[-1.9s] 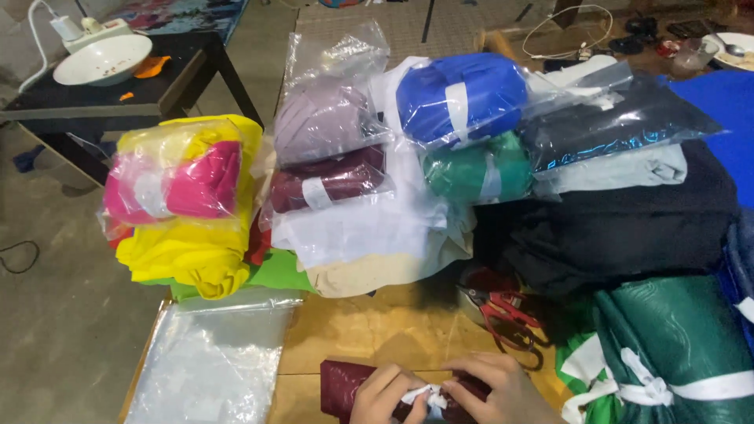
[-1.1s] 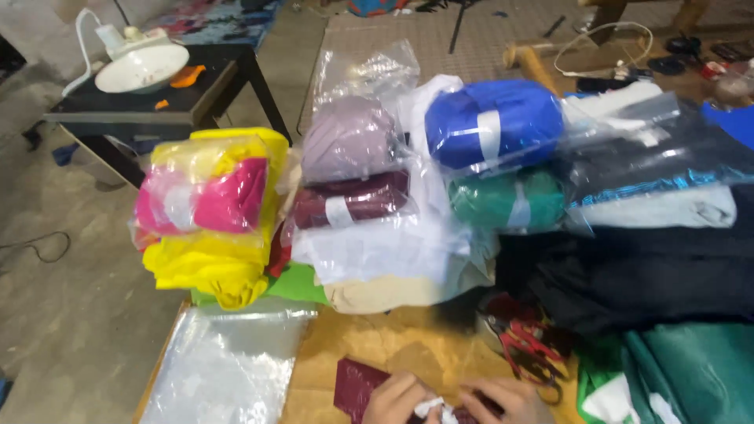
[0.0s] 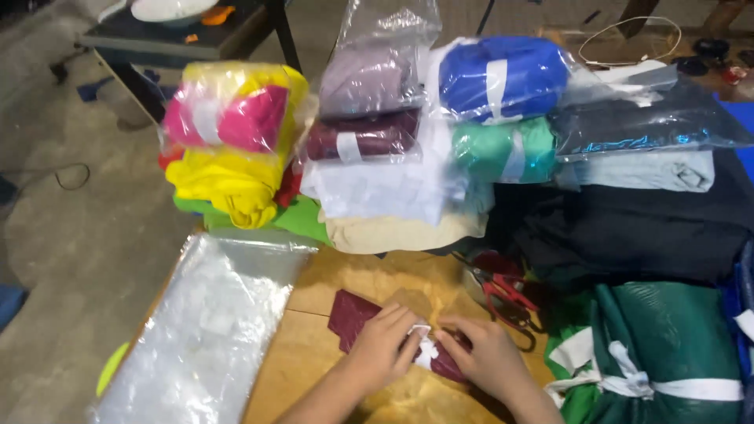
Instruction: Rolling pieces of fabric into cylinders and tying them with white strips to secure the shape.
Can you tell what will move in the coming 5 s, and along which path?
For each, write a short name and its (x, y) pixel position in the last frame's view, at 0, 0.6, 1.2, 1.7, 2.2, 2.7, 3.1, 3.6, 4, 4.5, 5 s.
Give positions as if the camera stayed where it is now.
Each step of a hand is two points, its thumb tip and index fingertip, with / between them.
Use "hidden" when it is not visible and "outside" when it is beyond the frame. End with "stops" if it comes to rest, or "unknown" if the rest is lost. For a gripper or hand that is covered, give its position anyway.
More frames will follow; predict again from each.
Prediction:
maroon fabric roll: (412, 344) (405, 350) (392, 367) (405, 364) (408, 368) (410, 369) (408, 371) (409, 369) (407, 367) (412, 387) (411, 406)
white fabric tie strip: (425, 349) (423, 355) (417, 365) (414, 355) (417, 353) (416, 353) (428, 366) (414, 361) (415, 377) (425, 375) (432, 392)
left hand: (423, 331)/(421, 332) (423, 342)/(417, 339) (412, 357)/(415, 350) (409, 352)/(413, 347) (406, 343)/(409, 341) (395, 327)/(408, 316) (416, 357)/(421, 353) (393, 323)/(398, 327) (414, 351)/(412, 355) (414, 364)/(422, 363) (415, 399)/(430, 378)
right hand: (438, 336)/(438, 327) (437, 339)/(439, 330) (430, 364)/(431, 351) (419, 362)/(415, 348) (419, 367)/(419, 351) (427, 363)/(421, 356) (430, 359)/(426, 363) (436, 371)/(430, 349) (432, 352)/(424, 353) (445, 348)/(433, 355) (433, 340)/(433, 337)

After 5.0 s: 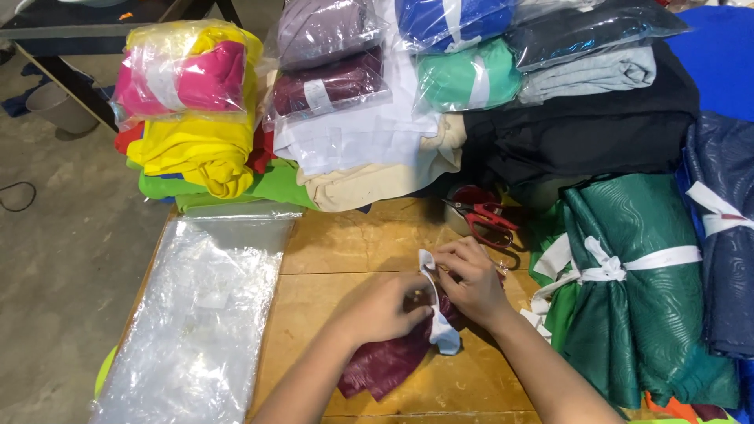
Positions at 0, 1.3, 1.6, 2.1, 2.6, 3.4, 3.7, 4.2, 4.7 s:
maroon fabric roll: (422, 320) (419, 301) (416, 303) stops
white fabric tie strip: (437, 309) (421, 268) (418, 270) (425, 275) (422, 270) (436, 277) (439, 280) (441, 287) (441, 287)
left hand: (424, 314)/(434, 295) (419, 276)/(417, 273) (414, 275)/(412, 274) (404, 269)/(405, 264) (398, 268)/(407, 263) (352, 245)/(364, 252) (380, 253)/(373, 235) (383, 270)/(388, 259) (417, 284)/(401, 264)
right hand: (430, 265)/(429, 263) (433, 281)/(429, 271) (426, 281)/(424, 277) (436, 282)/(436, 273) (445, 272)/(436, 271) (469, 256)/(472, 254) (485, 248)/(487, 246) (518, 234)/(518, 236) (438, 268)/(435, 266)

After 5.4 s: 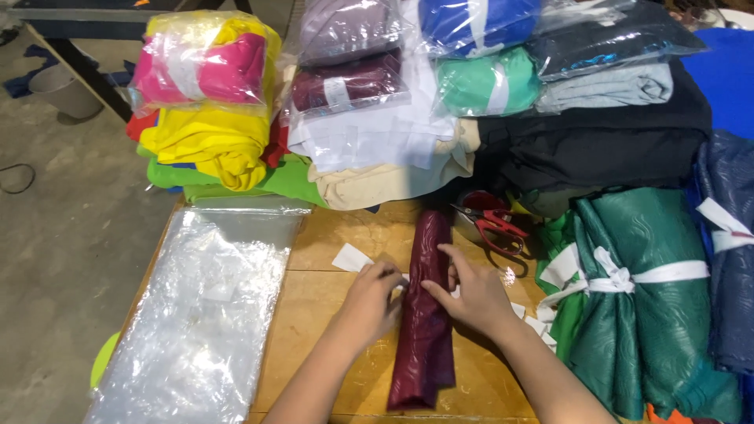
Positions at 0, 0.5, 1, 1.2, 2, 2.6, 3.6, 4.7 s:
maroon fabric roll: (425, 309) (422, 318) (438, 317) (438, 319) (463, 309) (457, 314) stops
white fabric tie strip: (404, 280) (383, 296) (395, 297) (391, 293) (397, 290) (390, 286) stops
left hand: (401, 300)/(407, 287) (396, 309)/(397, 294) (405, 307)/(404, 286) (419, 320)/(414, 291) (378, 293)/(382, 267) (355, 282)/(351, 268) (346, 283)/(349, 268) (363, 276)/(360, 276)
right hand: (428, 283)/(439, 249) (401, 290)/(416, 267) (442, 277)/(438, 261) (415, 276)/(438, 255) (465, 273)/(458, 259) (458, 284)/(449, 255) (458, 286)/(445, 262) (456, 290)/(442, 262)

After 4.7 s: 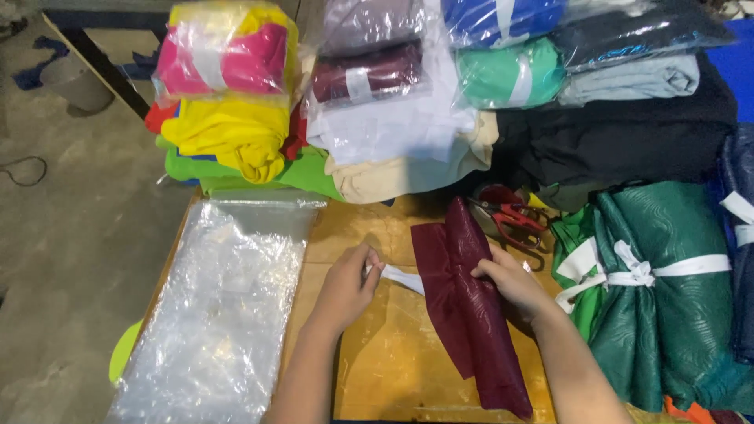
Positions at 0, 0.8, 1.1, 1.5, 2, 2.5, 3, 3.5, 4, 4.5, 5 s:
maroon fabric roll: (474, 304) (478, 307) (479, 304) (483, 292) (477, 309) (480, 309) (478, 305) (481, 306) stops
left hand: (382, 267)/(378, 267) (390, 271)/(384, 268) (383, 266)/(378, 264) (384, 261)/(377, 266) (388, 261)/(383, 258) (390, 263)/(383, 261) (389, 270)/(385, 269) (388, 275)/(384, 273) (388, 286)/(385, 291) (394, 282)/(392, 282) (390, 283)/(390, 283)
right hand: (475, 281)/(459, 253) (473, 284)/(457, 255) (474, 283)/(463, 257) (484, 266)/(470, 254) (476, 281)/(464, 255) (480, 279)/(464, 250) (479, 281)/(462, 253) (482, 280)/(466, 247) (476, 276)/(460, 258) (485, 283)/(463, 250) (482, 280)/(461, 249)

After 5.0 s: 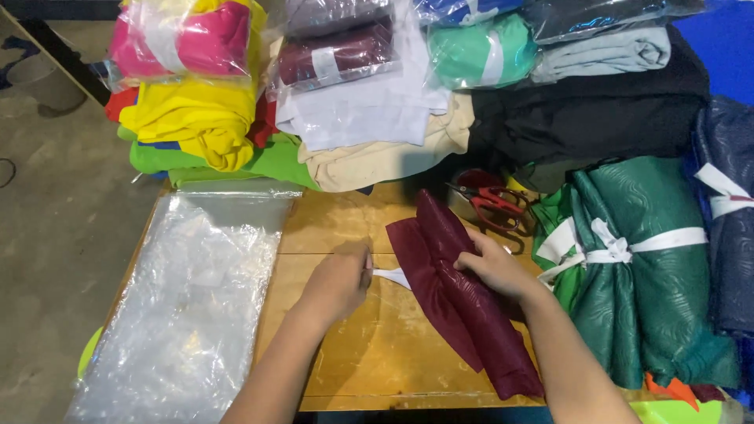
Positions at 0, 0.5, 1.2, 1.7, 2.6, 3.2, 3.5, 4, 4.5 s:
maroon fabric roll: (467, 292) (463, 293) (479, 296) (480, 297) (443, 310) (434, 314) (428, 323) (441, 318) (440, 314)
white fabric tie strip: (396, 277) (393, 277) (396, 285) (410, 288) (362, 290) stops
left hand: (368, 272)/(368, 272) (373, 268)/(369, 264) (360, 280)/(360, 274) (389, 297)/(399, 289) (418, 300)/(427, 308) (411, 310)/(412, 267) (420, 321)/(415, 284) (422, 358)/(392, 263) (394, 259)/(391, 246)
right hand: (462, 266)/(441, 236) (459, 264)/(441, 237) (479, 268)/(463, 240) (483, 270)/(469, 240) (447, 273)/(442, 260) (428, 274)/(430, 253) (422, 292)/(440, 252) (451, 296)/(449, 256) (455, 298)/(453, 258)

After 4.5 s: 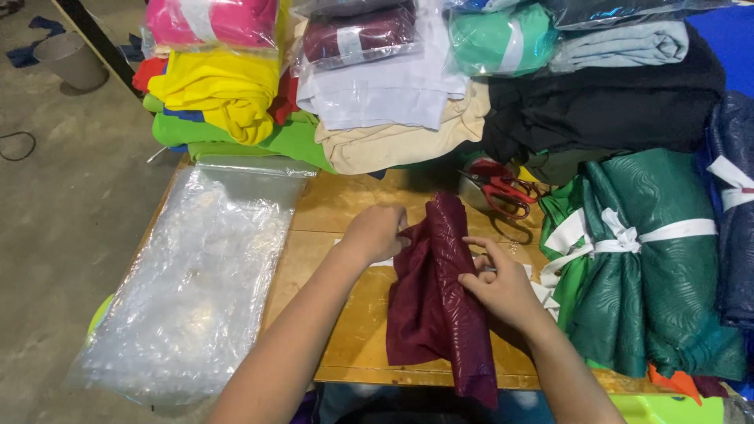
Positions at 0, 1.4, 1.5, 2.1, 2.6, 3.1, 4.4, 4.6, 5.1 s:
maroon fabric roll: (448, 297) (429, 299) (426, 299) (417, 300) (416, 301) (418, 296) (444, 292) (451, 293) (467, 294)
white fabric tie strip: (382, 261) (461, 270) (460, 270) (459, 269) (343, 251) stops
left hand: (405, 241)/(402, 229) (403, 316)/(387, 255) (398, 315)/(380, 255) (390, 317)/(368, 253) (394, 260)/(385, 253) (421, 243)/(397, 258) (427, 272)/(428, 252) (438, 286)/(428, 237) (437, 294)/(424, 234)
right hand: (464, 280)/(463, 243) (476, 276)/(473, 267) (480, 277)/(477, 266) (505, 272)/(511, 272) (492, 278)/(503, 254) (459, 247)/(458, 238) (463, 259)/(466, 222) (488, 242)/(483, 223) (495, 266)/(504, 232)

